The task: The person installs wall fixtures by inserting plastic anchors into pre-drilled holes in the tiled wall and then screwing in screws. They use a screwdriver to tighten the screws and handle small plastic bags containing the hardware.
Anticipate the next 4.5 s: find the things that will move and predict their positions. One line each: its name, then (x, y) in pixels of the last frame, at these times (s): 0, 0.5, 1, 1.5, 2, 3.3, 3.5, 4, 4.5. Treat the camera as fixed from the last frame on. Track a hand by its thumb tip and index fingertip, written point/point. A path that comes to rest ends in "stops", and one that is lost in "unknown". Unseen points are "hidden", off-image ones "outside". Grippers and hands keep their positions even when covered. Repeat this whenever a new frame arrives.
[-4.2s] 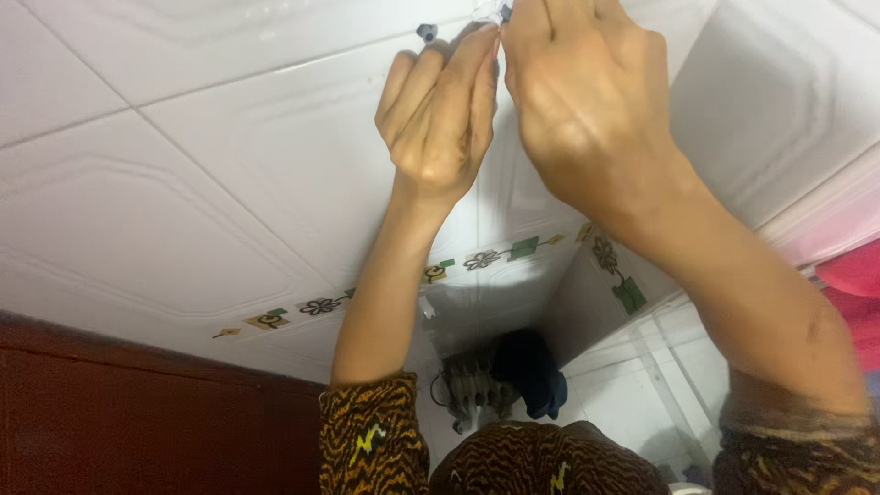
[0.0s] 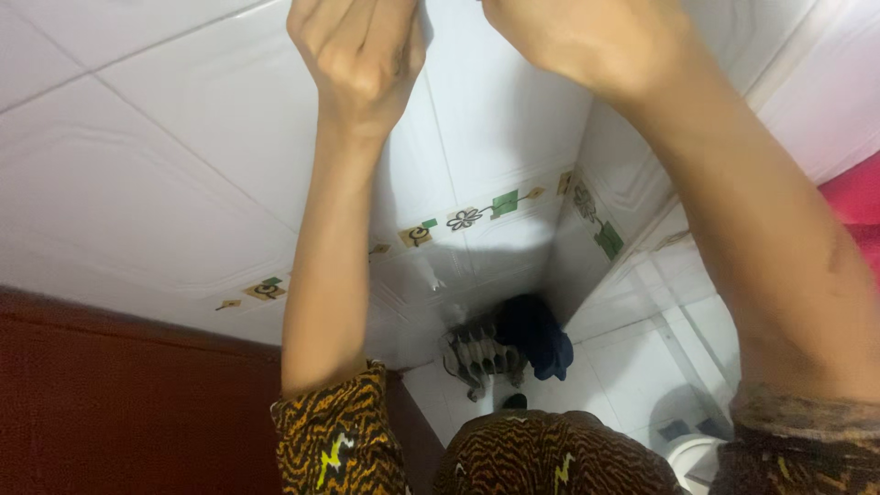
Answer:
long yellow and black screwdriver: hidden hidden hidden hidden outside outside outside (796, 453) (609, 150)
left hand: outside outside (394, 2)/(395, 2) (584, 225)/(606, 206) (802, 490)/(850, 483) outside outside (692, 377)/(717, 351) (460, 14)/outside

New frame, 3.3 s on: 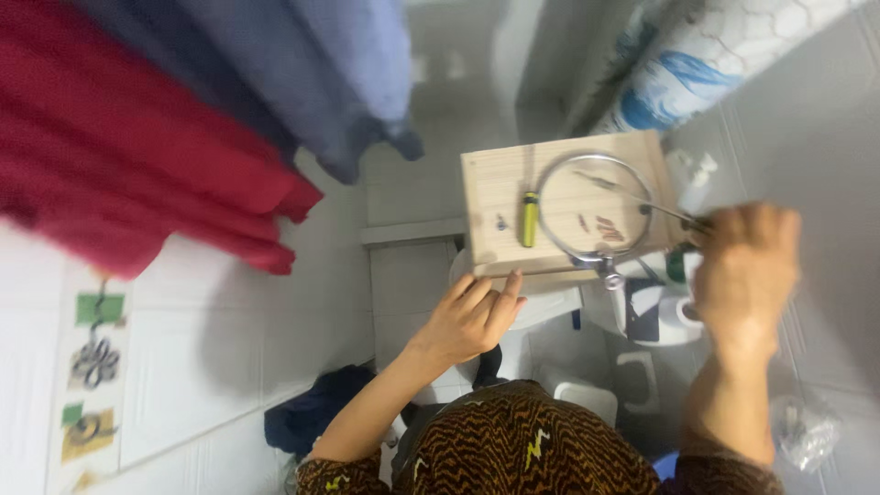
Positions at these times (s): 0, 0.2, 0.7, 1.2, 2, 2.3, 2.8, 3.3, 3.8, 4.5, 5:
long yellow and black screwdriver: (681, 217) (688, 234) outside outside outside outside hidden hidden hidden outside outside
left hand: (520, 304)/(515, 272) (480, 330)/(469, 301) outside unknown
right hand: (716, 241)/(715, 226) (701, 267)/(710, 267) outside outside unknown

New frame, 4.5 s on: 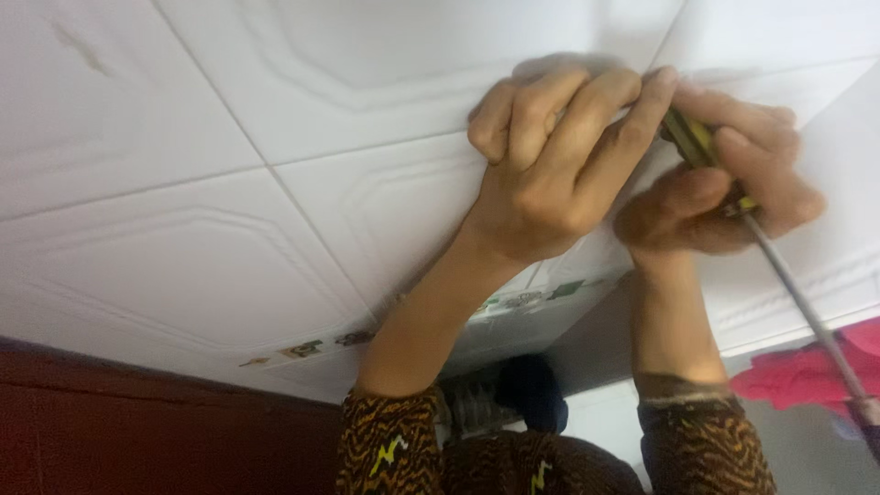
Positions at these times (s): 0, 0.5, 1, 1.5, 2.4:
long yellow and black screwdriver: (745, 213) (751, 209) (780, 244) (803, 174) (747, 157)
left hand: (655, 127)/(667, 75) (654, 98)/(676, 55) (656, 110)/(670, 62) (663, 104)/(674, 57) (575, 127)/(599, 110)
right hand: (707, 175)/(731, 146) (718, 176)/(750, 144) (717, 164)/(746, 141) (770, 171)/(785, 124) (709, 144)/(744, 130)

